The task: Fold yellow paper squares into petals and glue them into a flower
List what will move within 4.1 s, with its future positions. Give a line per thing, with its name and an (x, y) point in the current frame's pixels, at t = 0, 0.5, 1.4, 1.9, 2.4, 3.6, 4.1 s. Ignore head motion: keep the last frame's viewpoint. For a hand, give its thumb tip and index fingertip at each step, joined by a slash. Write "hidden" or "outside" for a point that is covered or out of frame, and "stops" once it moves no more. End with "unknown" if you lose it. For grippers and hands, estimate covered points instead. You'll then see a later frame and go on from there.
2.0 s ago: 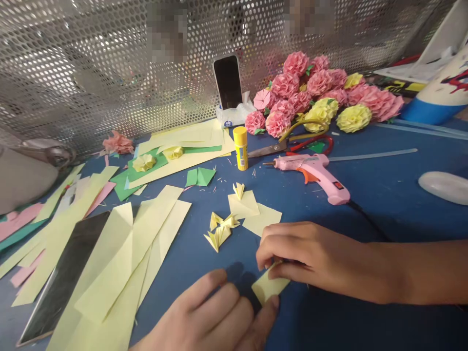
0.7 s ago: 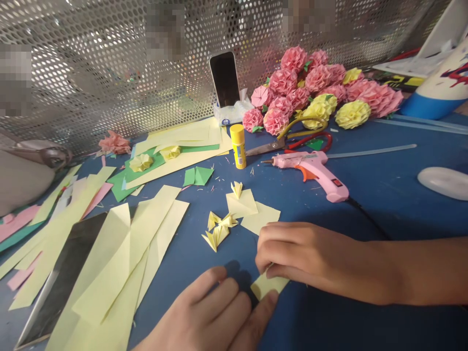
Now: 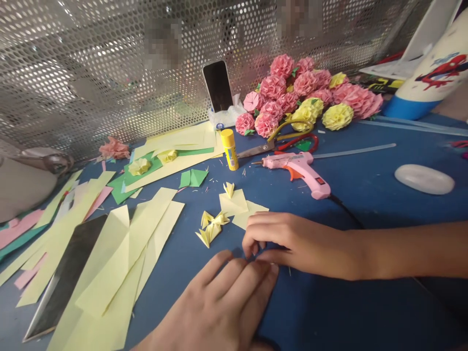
small yellow paper square: (257, 275) (259, 275) (262, 291) (267, 301) (266, 296) (259, 279) (257, 283)
left hand: outside/(277, 271) outside/(256, 305) (256, 289)/(248, 264) (261, 297)/(249, 272) (249, 282)/(250, 290) (240, 262)/(241, 271) (232, 266)/(243, 279)
right hand: (256, 257)/(255, 263) (259, 288)/(254, 268) (267, 297)/(265, 268) (269, 305)/(273, 271) (260, 281)/(272, 284) (256, 263)/(265, 264) (269, 278)/(259, 277)

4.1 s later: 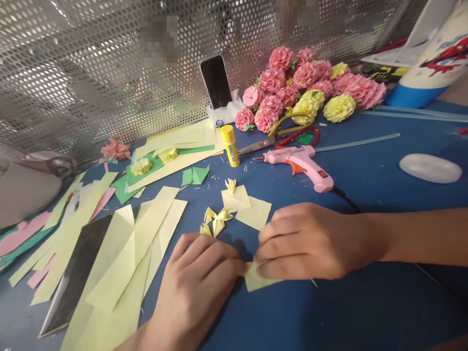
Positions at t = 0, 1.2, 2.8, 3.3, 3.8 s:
small yellow paper square: (261, 276) (264, 273) (257, 269) (262, 276) (269, 285)
left hand: (236, 261)/(247, 273) (242, 284)/(255, 283) (247, 272)/(248, 271) (243, 267)/(256, 251) (252, 282)/(267, 280)
right hand: (273, 270)/(263, 270) (280, 278)/(277, 267) (263, 261)/(262, 252) (268, 259)/(283, 263) (276, 260)/(270, 268)

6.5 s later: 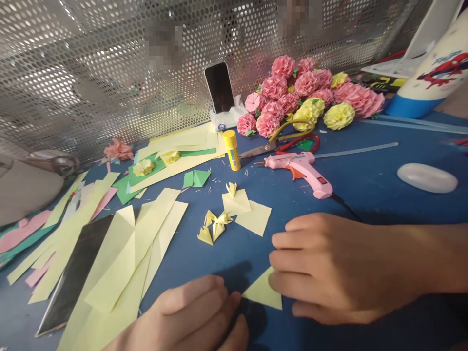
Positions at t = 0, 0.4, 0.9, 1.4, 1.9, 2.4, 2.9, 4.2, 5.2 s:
small yellow paper square: (265, 291) (258, 285) (264, 284) (263, 293) (265, 292) (263, 291) (269, 291) (263, 288) (258, 258)
left hand: (243, 335)/(242, 317) (254, 282)/(246, 284) (247, 269)/(244, 280) (245, 290)/(259, 294) (248, 287)/(259, 286) outside/(242, 287) (267, 350)/(262, 282) (241, 346)/(250, 289) (260, 334)/(254, 274)
right hand: (293, 307)/(293, 287) (271, 277)/(283, 280) (273, 268)/(291, 269) (284, 286)/(272, 287) (281, 286)/(274, 284) (290, 296)/(311, 300) (311, 330)/(322, 323) (271, 295)/(277, 280) (266, 276)/(278, 259)

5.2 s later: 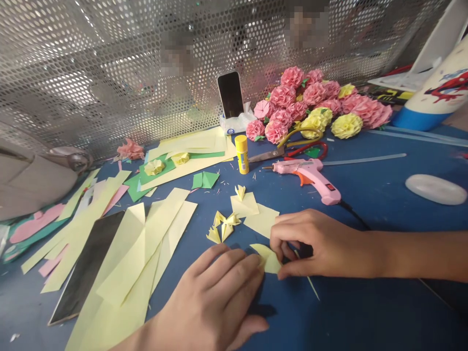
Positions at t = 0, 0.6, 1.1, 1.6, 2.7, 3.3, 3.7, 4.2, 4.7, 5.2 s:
small yellow paper square: (268, 259) (276, 266) (273, 264) (274, 265) (283, 269) (278, 263) (280, 264) (276, 257) (272, 252) (273, 253)
left hand: (273, 331)/(264, 275) (280, 349)/(274, 296) (275, 320)/(269, 267) (263, 310)/(259, 280) (285, 328)/(278, 273) (274, 315)/(273, 274) (278, 320)/(273, 268) (279, 326)/(276, 269) (270, 326)/(270, 268) (272, 331)/(278, 274)
right hand: (276, 277)/(287, 262) (283, 288)/(286, 265) (304, 271)/(298, 283) (299, 300)/(317, 311) (278, 256)/(284, 264) (291, 268)/(304, 275) (301, 270)/(311, 276) (287, 267)/(291, 263) (279, 246)/(283, 250) (279, 250)/(280, 253)

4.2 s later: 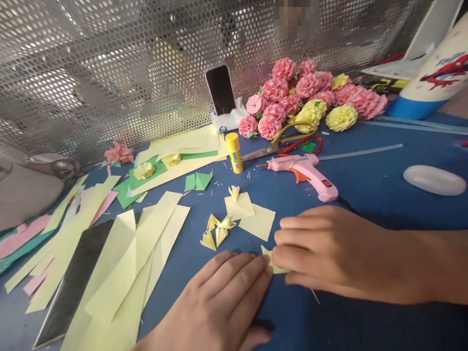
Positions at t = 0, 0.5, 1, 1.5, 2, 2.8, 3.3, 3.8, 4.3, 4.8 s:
small yellow paper square: (273, 261) (269, 256) (270, 257) (268, 257) (270, 256) (270, 256) (270, 256) (270, 258) (266, 259) (269, 293)
left hand: (277, 338)/(274, 273) (269, 338)/(267, 274) (271, 342)/(275, 279) (270, 340)/(270, 286) (270, 340)/(273, 284) (279, 343)/(274, 279) (278, 341)/(277, 274) (275, 338)/(278, 276) (256, 314)/(268, 269) (264, 287)/(267, 297)
right hand: (285, 271)/(289, 267) (275, 249)/(280, 253) (276, 254)/(278, 256) (277, 256)/(276, 256) (276, 256)/(275, 257) (276, 255)/(276, 255) (276, 254)/(276, 257) (266, 257)/(270, 252) (274, 259)/(275, 261) (280, 292)/(276, 298)

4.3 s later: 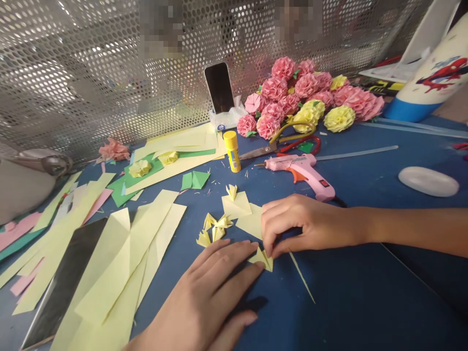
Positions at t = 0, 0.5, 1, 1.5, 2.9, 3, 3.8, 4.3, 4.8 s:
small yellow paper square: (263, 258) (265, 293) stops
left hand: (251, 315)/(264, 269) (259, 287)/(263, 297) (258, 280)/(262, 296) (254, 274)/(259, 286) outside/(263, 307) outside/(264, 306) outside/(267, 306) outside/(268, 306) outside/(271, 307)
right hand: (270, 259)/(272, 261) (275, 292)/(272, 298) (274, 288)/(278, 291) (279, 305)/(274, 301) (269, 284)/(270, 288) (268, 284)/(270, 291) (251, 288)/(264, 281) (253, 280)/(264, 280) (252, 278)/(267, 278)

